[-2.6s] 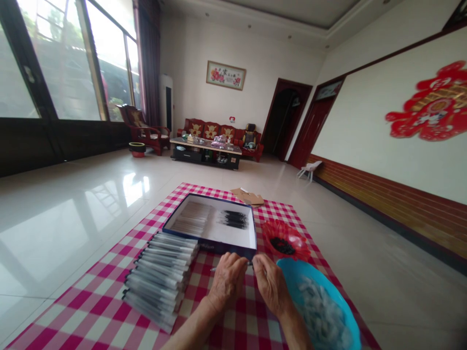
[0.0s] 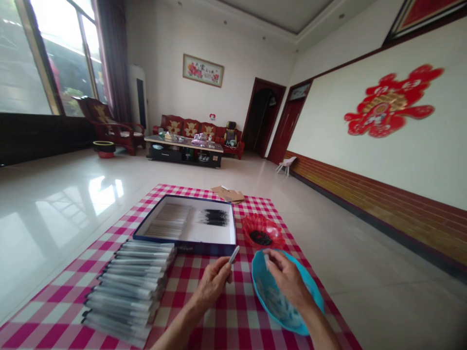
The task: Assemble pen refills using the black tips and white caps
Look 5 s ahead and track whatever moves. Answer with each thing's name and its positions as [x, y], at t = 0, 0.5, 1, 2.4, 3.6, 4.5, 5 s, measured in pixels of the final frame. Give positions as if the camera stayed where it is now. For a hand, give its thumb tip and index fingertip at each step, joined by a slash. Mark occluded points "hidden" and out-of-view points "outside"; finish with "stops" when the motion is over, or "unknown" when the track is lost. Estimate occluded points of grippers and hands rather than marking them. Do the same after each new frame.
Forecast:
translucent pen with black end: [229, 262] [236, 268] [238, 272] [237, 273] hidden hidden hidden
translucent white pen cap: [267, 261] [256, 259] [251, 263] [244, 268] hidden hidden hidden
left hand: [231, 264]/[236, 263] [233, 274]/[239, 271] [237, 276]/[243, 276] [238, 275]/[243, 280] [116, 296]/[130, 289] [170, 227]/[172, 226] [178, 225]/[179, 220]
right hand: [268, 260]/[264, 252] [257, 259]/[257, 253] [253, 261]/[251, 257] [251, 257]/[249, 259] [215, 310]/[211, 300] unknown

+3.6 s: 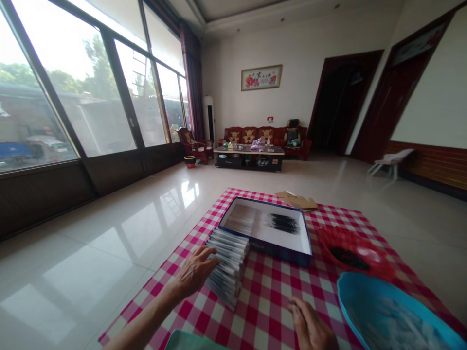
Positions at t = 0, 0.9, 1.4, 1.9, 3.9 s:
left hand: [216, 265]/[222, 264] [243, 224]/[245, 224] [248, 225]/[248, 220] [251, 217]/[255, 215] [243, 300]/[250, 304]

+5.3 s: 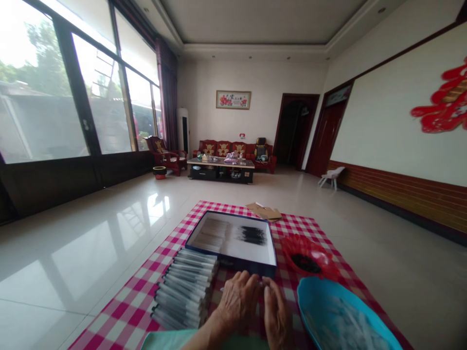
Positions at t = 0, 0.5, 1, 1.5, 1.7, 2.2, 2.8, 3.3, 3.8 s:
translucent pen barrel: [260, 284] hidden hidden hidden [259, 275] [259, 278] [255, 276] stops
thin black pen refill: hidden hidden hidden [245, 235] [254, 244] [280, 260] [273, 263] [256, 270] hidden
left hand: [256, 288]/[258, 288] [255, 286]/[262, 275] [249, 275]/[258, 268] [253, 283]/[259, 273] [253, 281]/[259, 274] [254, 283]/[261, 273] [251, 282]/[258, 269] stops
right hand: [267, 287]/[263, 280] [271, 266]/[270, 259] [249, 242]/[246, 240] [247, 236]/[244, 237] [254, 234]/[252, 230] [285, 254]/[299, 242] [281, 256]/[283, 252] [260, 267]/[258, 266] [281, 272]/[273, 264]

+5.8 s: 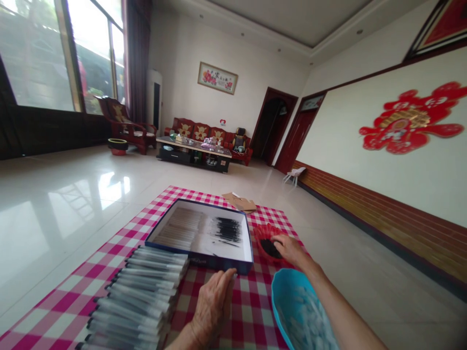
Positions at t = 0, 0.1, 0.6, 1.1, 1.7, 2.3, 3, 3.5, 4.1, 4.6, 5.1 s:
translucent pen barrel: [234, 275] [234, 274] [236, 276] [235, 275] [231, 274] [217, 282] [217, 284] [217, 283] [217, 284] [245, 259] [230, 280]
small black pen tip: hidden hidden [245, 269] [239, 273] [236, 273] [238, 275] [238, 277] [238, 275] hidden hidden hidden
left hand: [229, 284]/[235, 271] [229, 284]/[236, 271] [229, 283]/[237, 270] [230, 281]/[237, 270] [227, 281]/[235, 271] [230, 283]/[237, 281] [231, 284]/[237, 280] [231, 285]/[238, 282] [232, 286]/[237, 286] [235, 293]/[240, 291] [236, 293]/[239, 279]
right hand: [273, 240]/[269, 239] [273, 242]/[267, 238] [249, 267]/[246, 262] [241, 273]/[235, 266] [238, 274]/[235, 270] [242, 271]/[241, 283] [241, 275]/[239, 283] [242, 274]/[242, 288] [239, 272]/[243, 294] [264, 265]/[256, 281] [234, 302]/[218, 324]

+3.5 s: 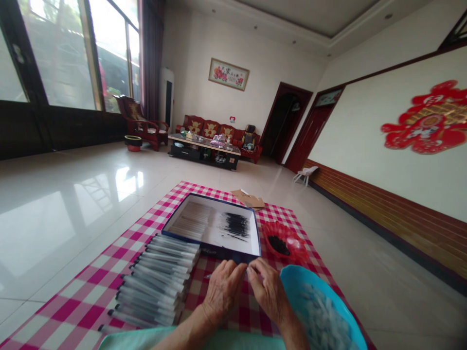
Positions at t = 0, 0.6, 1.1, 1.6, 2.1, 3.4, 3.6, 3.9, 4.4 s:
translucent pen barrel: [227, 272] [227, 273] [254, 252] [239, 270] [245, 266] [257, 283] [260, 287] [260, 288] [256, 289]
translucent white pen cap: hidden hidden hidden hidden hidden [285, 281] [286, 281] [281, 282] [272, 285]
left hand: [240, 275]/[247, 273] [241, 276]/[246, 276] [244, 282]/[249, 280] [245, 282]/[248, 270] [243, 278]/[247, 258] [249, 290]/[258, 282] [252, 294]/[260, 286] [252, 295]/[260, 286] [252, 293]/[258, 291]
right hand: [250, 265]/[251, 278] [248, 263]/[252, 284] [273, 258]/[264, 273] [243, 290]/[228, 308] [299, 298]/[288, 295] [285, 287]/[284, 275] [287, 283]/[286, 274] [283, 283]/[282, 275] [277, 286]/[271, 276]

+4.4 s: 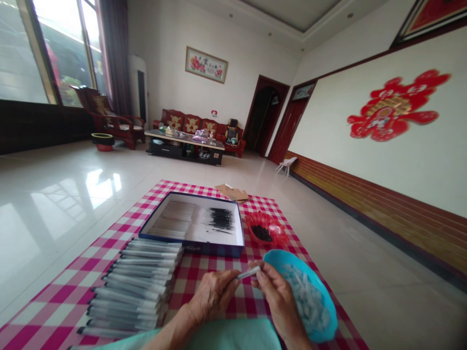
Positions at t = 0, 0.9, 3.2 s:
left hand: [236, 281]/[241, 279] [237, 283]/[240, 281] [114, 313]/[133, 302]
right hand: [258, 271]/[253, 263] [254, 262]/[262, 284] [216, 323]/[209, 320]

